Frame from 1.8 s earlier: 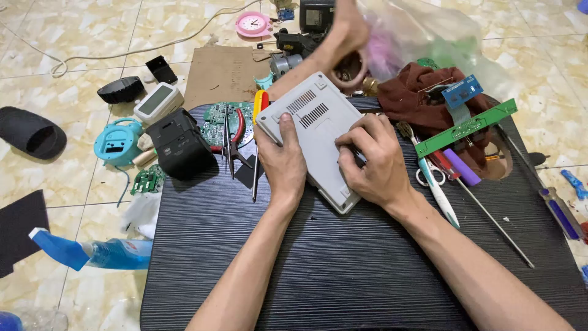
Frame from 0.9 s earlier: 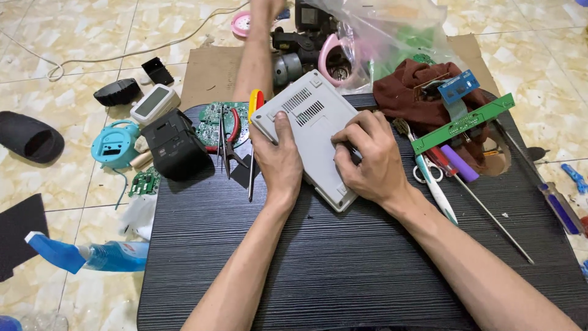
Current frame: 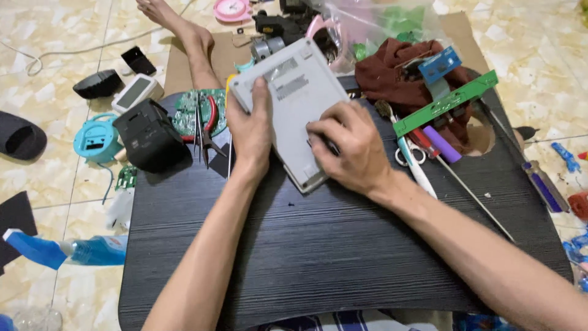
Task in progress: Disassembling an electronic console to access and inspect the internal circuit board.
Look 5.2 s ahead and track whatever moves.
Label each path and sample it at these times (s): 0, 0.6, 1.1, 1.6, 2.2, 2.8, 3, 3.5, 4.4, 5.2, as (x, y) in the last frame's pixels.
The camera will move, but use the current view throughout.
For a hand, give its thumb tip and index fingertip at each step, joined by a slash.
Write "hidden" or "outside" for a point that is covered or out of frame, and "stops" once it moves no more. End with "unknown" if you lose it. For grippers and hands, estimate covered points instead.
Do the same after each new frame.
right hand: (314, 134)/(310, 130) (318, 120)/(314, 121) (310, 146)/(307, 138) (322, 146)/(320, 142) (316, 149)/(313, 141) (313, 148)/(311, 141) (307, 155)/(308, 150) (303, 157)/(299, 153) (305, 144)/(304, 142) (309, 146)/(305, 147)

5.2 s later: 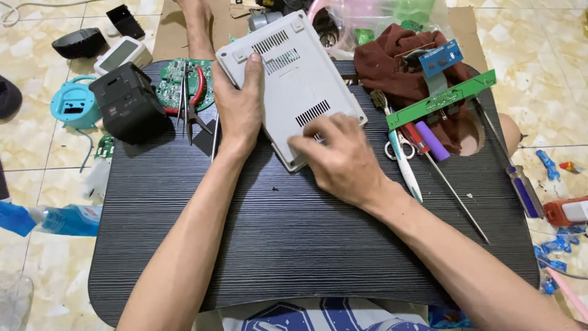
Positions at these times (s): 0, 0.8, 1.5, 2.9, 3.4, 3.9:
grey plastic console casing: (290, 90) (292, 98) (293, 98) (294, 103) (292, 103) (297, 100)
left hand: (257, 60)/(240, 56) (255, 79)/(213, 63) (256, 79)/(213, 66) (258, 82)/(216, 66) (258, 84)/(217, 69) (259, 73)/(223, 59)
right hand: (303, 135)/(298, 136) (548, 196)/(531, 202) (542, 180)/(518, 185) (538, 184)/(529, 201) (544, 181)/(523, 204) (372, 141)/(372, 134)

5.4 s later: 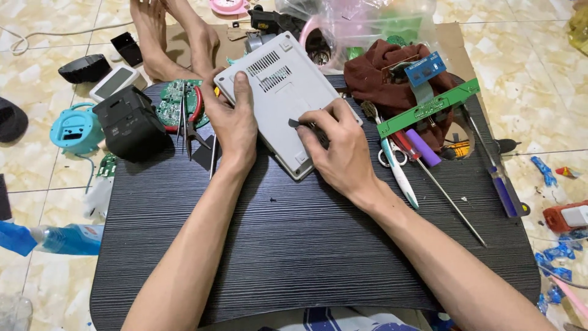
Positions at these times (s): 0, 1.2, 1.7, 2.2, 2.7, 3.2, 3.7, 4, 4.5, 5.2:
right hand: (300, 130)/(300, 120) (316, 122)/(312, 123) (299, 128)/(296, 123) (298, 128)/(295, 125) (298, 128)/(295, 124) (299, 128)/(295, 125) (310, 125)/(307, 118) (310, 122)/(308, 117) (312, 121)/(309, 114) (315, 116)/(312, 111)

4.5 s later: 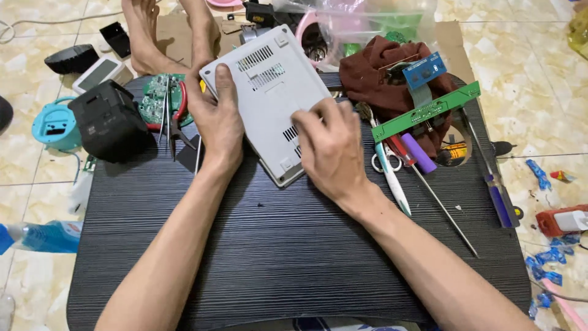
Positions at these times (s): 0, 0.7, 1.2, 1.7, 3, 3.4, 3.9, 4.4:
left hand: (223, 70)/(213, 61) (231, 73)/(214, 64) (247, 75)/(197, 52) (249, 78)/(206, 59) (250, 79)/(204, 62) stops
right hand: (301, 121)/(298, 114) (305, 116)/(302, 111) (291, 124)/(287, 123) (293, 126)/(287, 120) (288, 131)/(283, 129) (279, 136)/(275, 132) (278, 140)/(272, 137) (285, 133)/(279, 131)

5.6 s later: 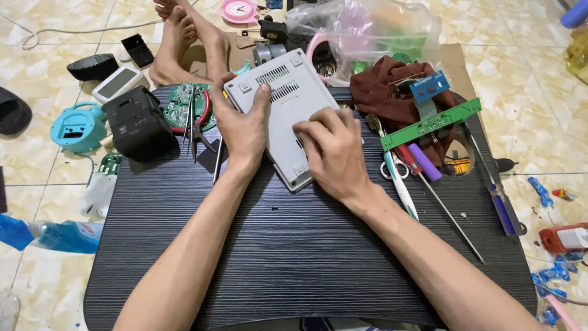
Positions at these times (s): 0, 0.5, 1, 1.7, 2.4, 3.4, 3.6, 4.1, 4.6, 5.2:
left hand: (264, 86)/(228, 73) (264, 87)/(228, 73) (261, 85)/(230, 75) (258, 85)/(228, 75) (257, 92)/(233, 86) (252, 94)/(231, 88) stops
right hand: (297, 140)/(289, 137) (291, 133)/(283, 133) (286, 127)/(280, 125) (287, 117)/(283, 114) (295, 110)/(291, 109) (293, 114)/(290, 112) (289, 117)/(285, 115) (294, 110)/(291, 109) (290, 116)/(287, 114) (297, 118)/(292, 117)

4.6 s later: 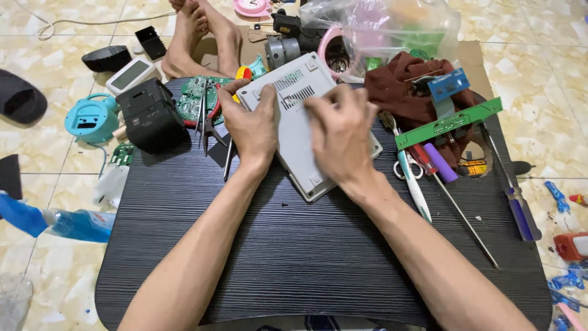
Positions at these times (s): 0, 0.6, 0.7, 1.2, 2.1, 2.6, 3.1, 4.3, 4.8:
grey plastic console casing: (308, 125) (306, 124) (307, 123) (306, 126) (307, 125) (301, 116) (289, 91) (288, 81) (286, 84)
left hand: (265, 89)/(242, 82) (264, 88)/(242, 82) (265, 88)/(242, 83) (265, 91)/(241, 84) (263, 89)/(240, 84) (267, 80)/(239, 76) (256, 75)/(215, 88) (298, 112)/(298, 106) (303, 113)/(299, 113)
right hand: (302, 112)/(299, 110) (309, 114)/(304, 113) (308, 114)/(303, 115) (302, 116)/(299, 115) (302, 118)/(296, 116) (324, 125)/(314, 121) (303, 150)/(301, 140) (332, 122)/(328, 115) (327, 126)/(324, 119)

